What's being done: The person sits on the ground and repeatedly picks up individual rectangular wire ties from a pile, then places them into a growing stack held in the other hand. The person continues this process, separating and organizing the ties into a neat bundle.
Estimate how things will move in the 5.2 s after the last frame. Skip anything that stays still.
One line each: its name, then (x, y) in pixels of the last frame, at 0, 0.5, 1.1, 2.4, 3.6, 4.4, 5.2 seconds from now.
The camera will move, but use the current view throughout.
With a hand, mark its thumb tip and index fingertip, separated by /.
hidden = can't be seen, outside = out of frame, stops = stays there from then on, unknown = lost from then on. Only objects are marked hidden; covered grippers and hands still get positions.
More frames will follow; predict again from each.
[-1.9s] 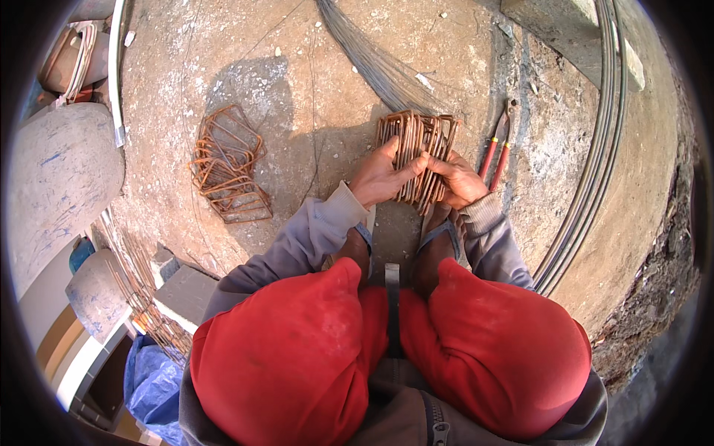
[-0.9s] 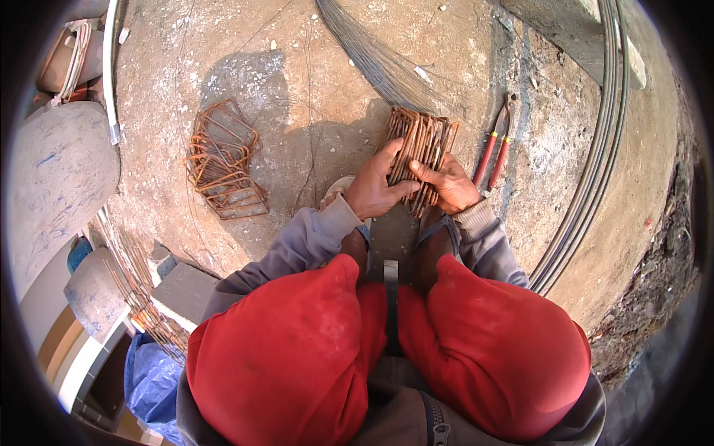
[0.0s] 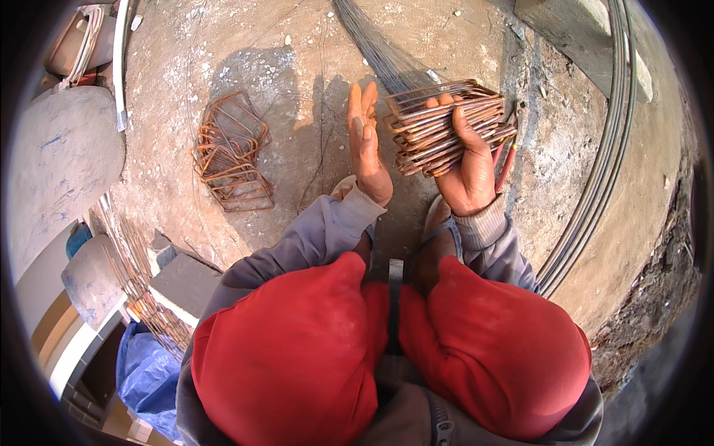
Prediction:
stack of rusty rectangular wire ties: (448, 127) (451, 147) (444, 153) (442, 162) (450, 164) (451, 165) (456, 166)
rusty rectangular wire tie: hidden hidden (247, 192) (100, 232) (358, 122) (361, 125) (431, 133)
rusty rectangular wire tie: hidden hidden (247, 195) (100, 234) (363, 123) (365, 127) (357, 122)
left hand: (368, 129)/(355, 89) (319, 139)/(299, 125) (233, 181)/(236, 187) (86, 246)/(87, 237) (366, 122)/(359, 110) (356, 114)/(352, 94) (420, 179)/(434, 179)
right hand: (465, 111)/(449, 99) (459, 136)/(449, 130) (443, 154)/(437, 150) (440, 160)/(435, 154) (452, 164)/(445, 159) (449, 164)/(442, 158) (451, 162)/(448, 152)

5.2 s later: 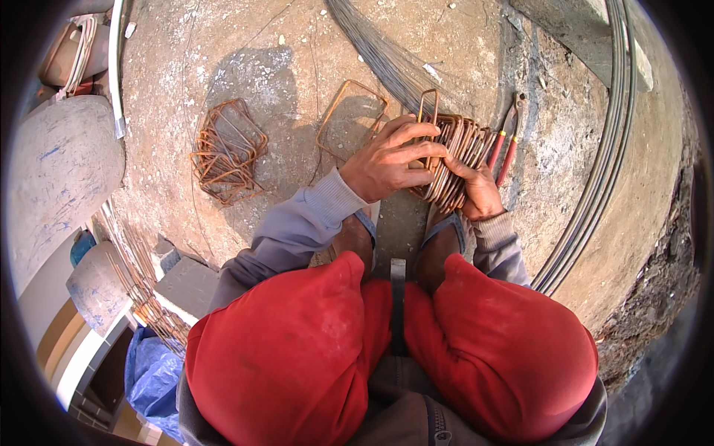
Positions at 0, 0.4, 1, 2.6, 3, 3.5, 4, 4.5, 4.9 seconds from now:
stack of rusty rectangular wire ties: (455, 161) (450, 158) (446, 160) (441, 161) stops
rusty rectangular wire tie: (351, 120) (351, 120) (344, 95) hidden hidden hidden hidden hidden hidden
rusty rectangular wire tie: hidden hidden hidden hidden (241, 196) (178, 160) (350, 131) (388, 135) (358, 120)
left hand: (419, 176)/(433, 175) (418, 179)/(431, 178) (337, 98)/(329, 85) (285, 137)/(280, 133) (220, 192)/(220, 187) (162, 185)/(173, 177) (345, 126)/(356, 128) (386, 125)/(392, 127) (340, 110)/(332, 100)
right hand: (449, 157)/(446, 147) (443, 164)/(445, 149) (442, 165)/(445, 153) (439, 171)/(442, 152) (437, 166)/(441, 150) stops

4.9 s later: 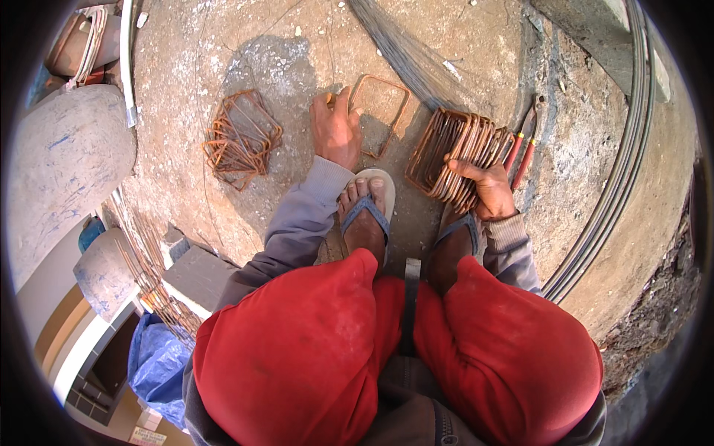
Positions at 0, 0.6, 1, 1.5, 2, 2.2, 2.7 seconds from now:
rusty rectangular wire tie: (376, 115) (424, 121) (452, 142) (456, 148) hidden hidden hidden
left hand: (358, 104)/(351, 94) (415, 158)/(408, 149) (436, 182)/(427, 177) (440, 190)/(429, 185) (353, 127)/(338, 120) (241, 119)/(226, 122) (244, 96)/(257, 93)
right hand: (454, 165)/(453, 153) (454, 164)/(455, 152) (454, 163)/(458, 148) (460, 163)/(457, 150) (472, 162)/(457, 152) stops

